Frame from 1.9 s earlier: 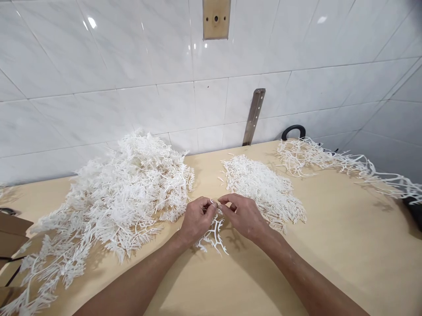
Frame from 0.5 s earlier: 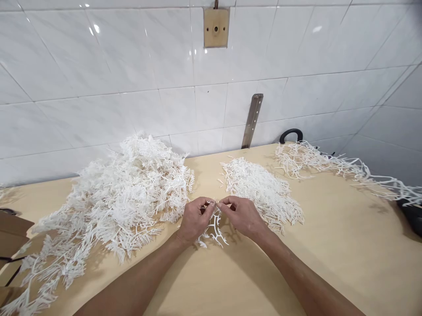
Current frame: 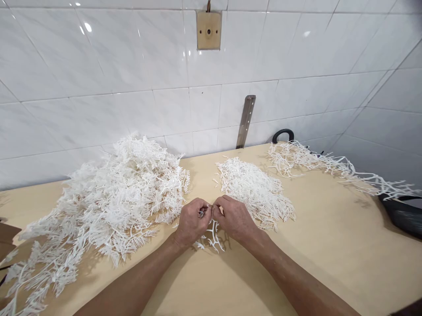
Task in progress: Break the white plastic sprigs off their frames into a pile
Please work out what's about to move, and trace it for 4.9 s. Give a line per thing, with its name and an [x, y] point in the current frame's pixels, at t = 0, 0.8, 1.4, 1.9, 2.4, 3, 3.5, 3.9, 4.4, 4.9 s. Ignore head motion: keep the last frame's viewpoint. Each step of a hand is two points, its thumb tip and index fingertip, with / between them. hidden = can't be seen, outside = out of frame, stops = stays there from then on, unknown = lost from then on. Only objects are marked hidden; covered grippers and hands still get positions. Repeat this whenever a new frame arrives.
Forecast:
white plastic branching sprig frame: [212, 233] [207, 225] [207, 231] [205, 235] [203, 241] [203, 236] stops
left hand: [209, 207]/[209, 213] [208, 198]/[205, 208] [211, 203]/[215, 200] [215, 206]/[212, 213] [217, 213]/[213, 219] [218, 206]/[214, 215] [220, 210]/[213, 217] [216, 205]/[210, 213] [217, 207]/[213, 215] [215, 205]/[209, 213]
right hand: [216, 206]/[215, 212] [213, 207]/[211, 202] [219, 200]/[219, 209] [221, 202]/[217, 198] [221, 205]/[218, 210] [218, 205]/[215, 210] [222, 202]/[218, 208] [220, 203]/[216, 206] [220, 205]/[217, 209] [234, 195]/[232, 200]

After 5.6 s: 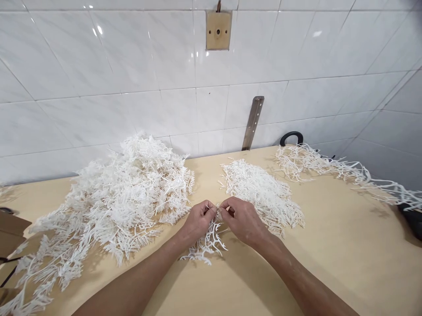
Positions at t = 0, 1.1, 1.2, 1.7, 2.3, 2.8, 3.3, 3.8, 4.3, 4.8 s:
left hand: [220, 208]/[216, 217] [219, 206]/[216, 215] [219, 206]/[216, 214] [214, 205]/[212, 213] [218, 204]/[216, 215] [219, 205]/[215, 213] [219, 206]/[215, 214] [215, 204]/[211, 213] [217, 202]/[212, 213] [214, 201]/[210, 210]
right hand: [222, 209]/[220, 214] [221, 209]/[219, 212] [222, 209]/[219, 212] [222, 210]/[222, 217] [228, 202]/[224, 206] [222, 212]/[221, 219] [223, 210]/[220, 215] [237, 200]/[236, 203] [219, 210]/[217, 211] [230, 204]/[229, 209]

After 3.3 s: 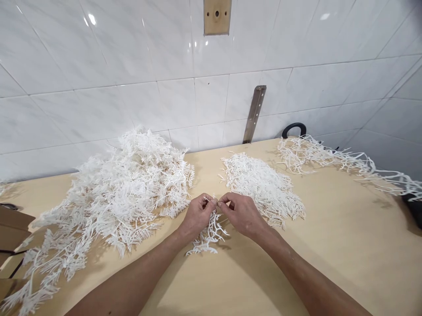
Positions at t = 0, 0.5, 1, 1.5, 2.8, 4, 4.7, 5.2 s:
white plastic branching sprig frame: [210, 231] [207, 229] [210, 227] [208, 229] [212, 228] [219, 222] [219, 224] [215, 231]
left hand: [218, 200]/[215, 207] [214, 197]/[210, 206] [216, 196]/[212, 206] [213, 194]/[210, 204] [213, 191]/[208, 206] [222, 210]/[220, 212] [222, 209]/[219, 213] [222, 210]/[213, 216]
right hand: [222, 203]/[220, 208] [237, 193]/[236, 196] [219, 203]/[217, 205] [229, 197]/[229, 202] [215, 205]/[217, 202] [222, 201]/[222, 206] [226, 203]/[224, 208] [225, 204]/[222, 210]

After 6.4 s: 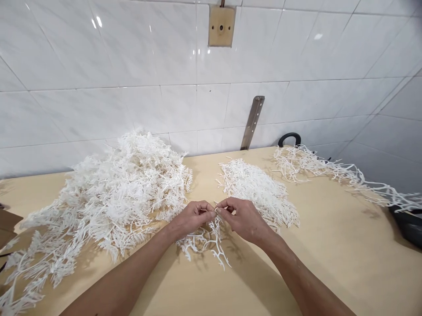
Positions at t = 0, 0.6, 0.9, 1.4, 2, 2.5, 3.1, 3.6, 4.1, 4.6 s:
left hand: [220, 214]/[214, 219] [220, 214]/[213, 219] [221, 217]/[212, 222] [220, 212]/[215, 219] [222, 210]/[215, 219] [220, 211]/[212, 219] [218, 208]/[210, 216] [221, 214]/[213, 220] [216, 206]/[210, 212] [217, 204]/[215, 211]
right hand: [221, 210]/[217, 214] [221, 210]/[219, 216] [227, 207]/[223, 212] [221, 208]/[219, 214] [223, 211]/[221, 217] [239, 198]/[238, 202] [221, 211]/[217, 215] [230, 206]/[227, 208] [220, 207]/[220, 216] [218, 210]/[220, 216]

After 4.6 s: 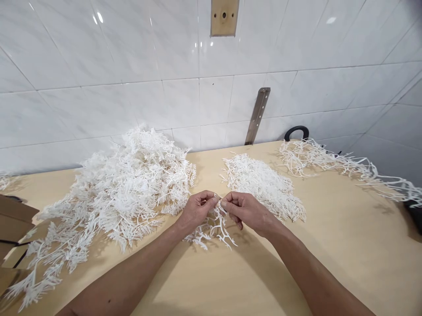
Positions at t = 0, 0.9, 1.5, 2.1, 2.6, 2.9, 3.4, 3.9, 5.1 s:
left hand: [221, 198]/[218, 205] [220, 199]/[219, 199] [223, 202]/[218, 209] [221, 203]/[213, 210] [218, 202]/[209, 209] [212, 202]/[208, 208] [213, 199]/[206, 208] [217, 201]/[215, 207] [215, 202]/[212, 210]
right hand: [222, 204]/[224, 210] [220, 204]/[222, 206] [222, 201]/[221, 205] [225, 206]/[222, 210] [223, 207]/[220, 208] [220, 207]/[218, 207] [223, 201]/[219, 203] [239, 187]/[236, 186] [223, 205]/[221, 211]

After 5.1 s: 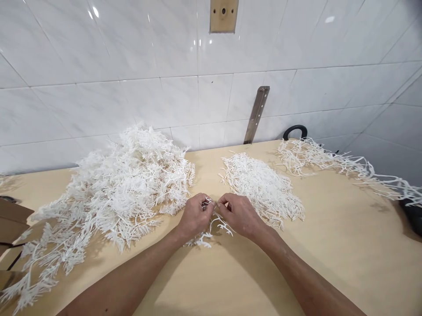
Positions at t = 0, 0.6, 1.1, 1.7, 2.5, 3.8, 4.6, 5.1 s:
white plastic branching sprig frame: [212, 226] [210, 223] [210, 225] [208, 225] [207, 224] [214, 229] [213, 233] [216, 236]
left hand: [214, 202]/[211, 209] [214, 196]/[212, 204] [217, 197]/[215, 204] [216, 196]/[210, 205] [215, 197]/[209, 205] [212, 191]/[215, 200] [217, 195]/[215, 206] [220, 199]/[216, 213]
right hand: [222, 205]/[220, 211] [239, 191]/[236, 190] [222, 200]/[218, 201] [219, 204]/[217, 207] [216, 205]/[215, 206] [248, 181]/[249, 180] [218, 202]/[221, 210] [225, 199]/[228, 207]

